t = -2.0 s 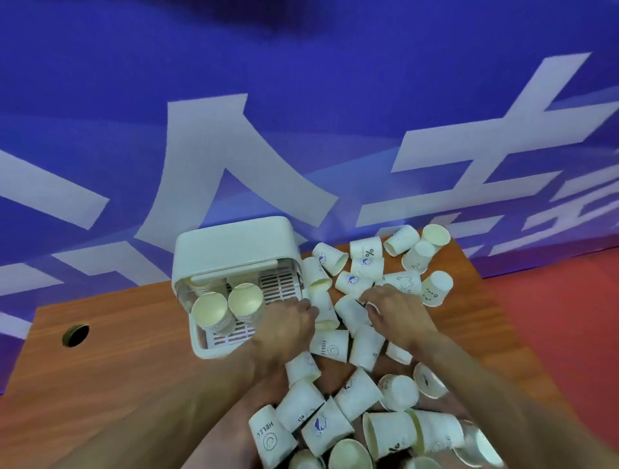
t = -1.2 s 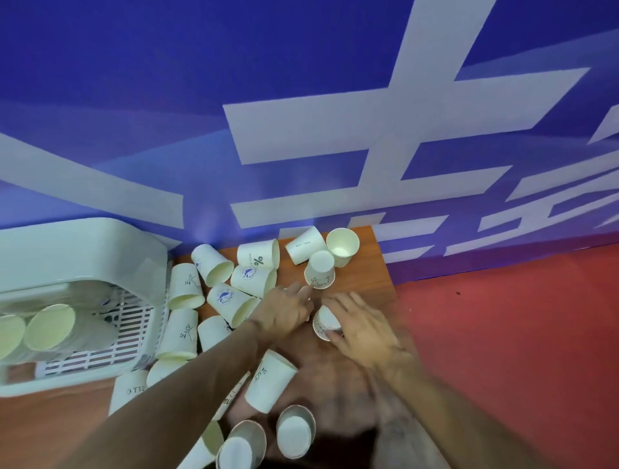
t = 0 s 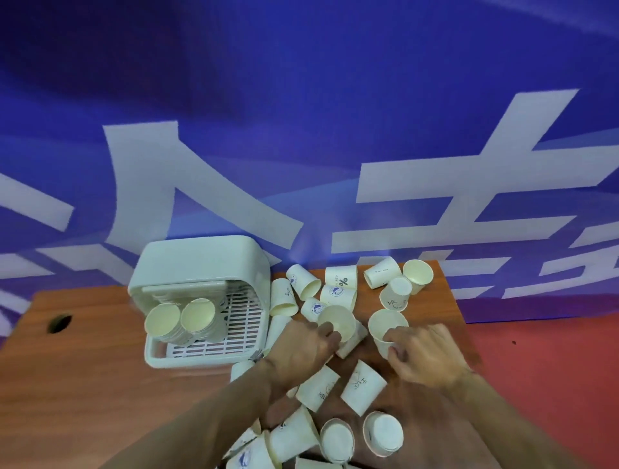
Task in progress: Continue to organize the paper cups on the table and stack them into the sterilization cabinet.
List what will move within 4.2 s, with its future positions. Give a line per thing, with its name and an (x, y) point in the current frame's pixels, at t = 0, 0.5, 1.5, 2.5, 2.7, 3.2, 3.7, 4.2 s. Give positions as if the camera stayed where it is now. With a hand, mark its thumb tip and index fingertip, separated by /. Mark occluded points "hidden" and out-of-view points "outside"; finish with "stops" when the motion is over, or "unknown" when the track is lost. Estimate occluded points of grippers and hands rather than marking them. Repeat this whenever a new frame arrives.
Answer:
white paper cup: (337, 324) (181, 329) (161, 323) (171, 319) (161, 319) stops
white paper cup with black print: (388, 330) (221, 320) (187, 316) (198, 315) stops
left hand: (329, 344)/(325, 346) (145, 376)/(143, 375) (148, 339)/(147, 340) (163, 334)/(157, 333) (154, 336)/(150, 332) (263, 356)/(262, 356) (369, 322)/(370, 314) (411, 294)/(405, 276)
right hand: (397, 352)/(398, 349) (230, 347)/(229, 344) (179, 333)/(188, 338) (186, 331)/(196, 326) (203, 342)/(201, 322) (360, 367)/(353, 354) (448, 321)/(443, 310) (423, 292)/(418, 288)

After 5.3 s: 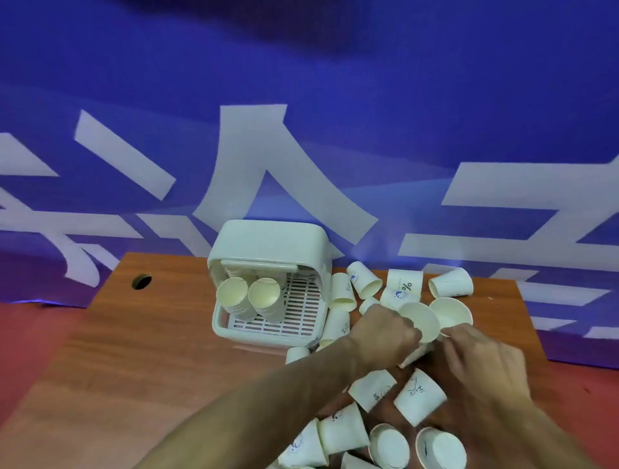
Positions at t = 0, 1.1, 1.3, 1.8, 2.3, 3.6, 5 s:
white paper cup with black print: (418, 323) (205, 284) (205, 285) (216, 288) (230, 291) (228, 297) (223, 300)
white paper cup: (451, 316) (242, 283) (238, 284) (248, 290) (255, 290) (256, 299) (255, 304)
white paper cup: (213, 461) (213, 461) (213, 461) (213, 461) (213, 461) (213, 461) outside
left hand: (406, 349)/(399, 347) (187, 315)/(170, 314) (189, 314)/(171, 314) (191, 316)/(187, 314) (215, 315)/(213, 312) (222, 314)/(219, 316) outside/(196, 465)
right hand: (451, 345)/(448, 339) (245, 311)/(241, 304) (241, 311)/(235, 304) (253, 318)/(245, 307) (247, 310)/(247, 305) (248, 313)/(253, 317) outside/(244, 457)

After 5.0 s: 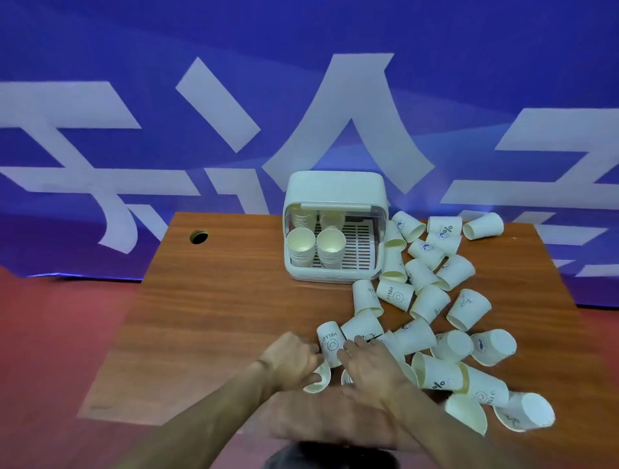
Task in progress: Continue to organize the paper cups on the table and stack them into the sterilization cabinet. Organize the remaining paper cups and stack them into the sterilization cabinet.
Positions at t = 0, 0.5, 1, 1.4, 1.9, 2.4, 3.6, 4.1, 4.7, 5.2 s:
white paper cup: (317, 377) (300, 353) (284, 332) (263, 311) (266, 314) (268, 297) (301, 244) (303, 239) stops
white paper cup with percent sign: (348, 377) (343, 384) (298, 366) (297, 324) (296, 338) (312, 319) (332, 249) (338, 246) hidden hidden
stack of white paper cups: (331, 251) (331, 251) (331, 251) (331, 251) (331, 251) (331, 251) (331, 251) (336, 248) (362, 228) (363, 225)
right hand: (342, 381)/(346, 355) (348, 385)/(344, 367) (294, 362)/(302, 345) (291, 336)/(303, 320) (289, 347)/(284, 314) (310, 341)/(315, 340) (332, 254)/(330, 256) (342, 265)/(344, 260) (360, 232)/(355, 238) (363, 237)/(358, 228)

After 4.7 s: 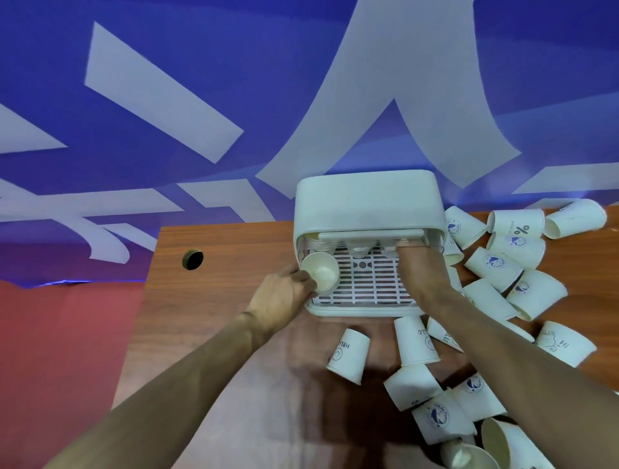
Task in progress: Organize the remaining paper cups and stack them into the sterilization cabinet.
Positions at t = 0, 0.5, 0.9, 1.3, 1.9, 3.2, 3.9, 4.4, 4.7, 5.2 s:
white HELLO paper cup: (349, 355) (349, 355) (349, 355) (355, 360) (331, 358) (369, 277) (364, 276) stops
white HELLO paper cup: (415, 340) (415, 340) (415, 340) (409, 339) (378, 357) (414, 278) (405, 278) stops
white paper cup with black print: (412, 386) (412, 386) (412, 386) (412, 386) (412, 386) (412, 386) (412, 386) (412, 386) (400, 370) (380, 343)
left hand: (312, 293)/(305, 294) (313, 302)/(313, 290) (324, 347)/(330, 346) (326, 372)/(343, 359) (324, 342)/(317, 335) (360, 301)/(359, 308) (368, 295)/(367, 297) unknown
right hand: (403, 254)/(397, 267) (408, 264)/(400, 251) (424, 336)/(408, 328) (400, 356)/(420, 332) (385, 377)/(377, 349) (424, 304)/(415, 298) (410, 301)/(401, 289) (469, 329)/(469, 315) (460, 339)/(480, 324) (461, 361)/(456, 330)

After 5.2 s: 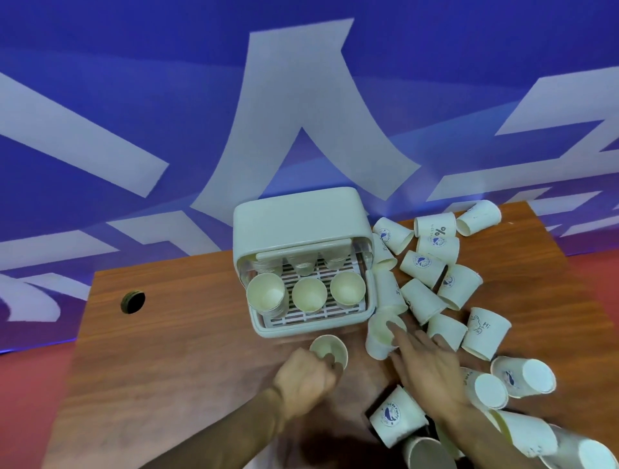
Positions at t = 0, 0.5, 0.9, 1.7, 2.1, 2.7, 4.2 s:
white paper cup with black print: (329, 353) (322, 324) (313, 287) (309, 291) stops
white HELLO paper cup: (384, 334) (387, 313) (356, 278) (344, 287) stops
white paper cup with blue logo: (397, 417) (397, 417) (397, 417) (397, 417) (397, 417) (397, 417) (318, 320)
white paper cup with blue logo: (425, 389) (425, 389) (425, 389) (425, 389) (425, 389) (425, 389) (378, 310)
left hand: (317, 380)/(327, 373) (289, 374)/(298, 371) (297, 326)/(307, 320) (299, 316)/(309, 314) (298, 314)/(309, 312) (396, 395)/(401, 370) (287, 377)/(297, 371)
right hand: (405, 357)/(396, 327) (395, 335)/(392, 333) (367, 298)/(362, 301) (352, 320)/(348, 312) (358, 320)/(352, 312) (440, 328)/(445, 310) (389, 338)/(388, 334)

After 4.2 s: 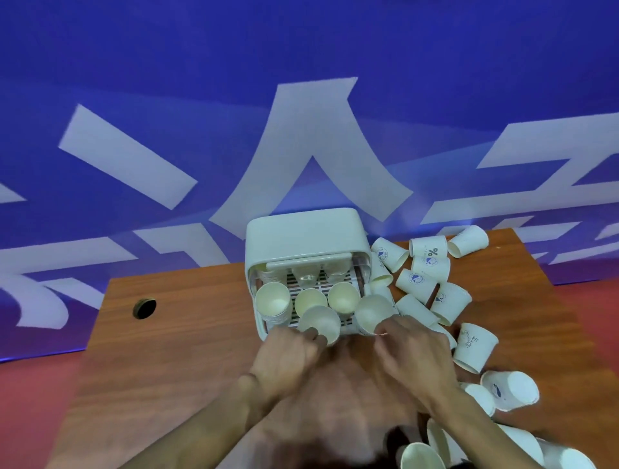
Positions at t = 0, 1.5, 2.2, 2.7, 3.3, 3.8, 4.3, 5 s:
white paper cup with blue logo: (319, 326) (309, 307) (309, 306) (309, 306) (309, 306) (309, 306) hidden hidden
white paper cup with blue logo: (374, 315) (341, 295) (340, 296) (340, 296) (340, 296) (340, 296) hidden hidden
white paper cup: (422, 457) (422, 457) (422, 457) (423, 463) (374, 436) (319, 352) (308, 300) (312, 300)
white paper cup: outside outside outside outside outside (366, 349) (355, 285) (341, 297)
left hand: (290, 375)/(300, 368) (299, 324)/(309, 323) (408, 415)/(406, 414) outside outside/(372, 465) (302, 401)/(303, 402) (288, 353)/(301, 344) (299, 334)/(311, 332)
right hand: (384, 342)/(382, 337) (344, 314)/(343, 315) (475, 405)/(467, 394) outside outside (371, 379)/(379, 381) (364, 301)/(368, 307) (351, 317)/(351, 316)

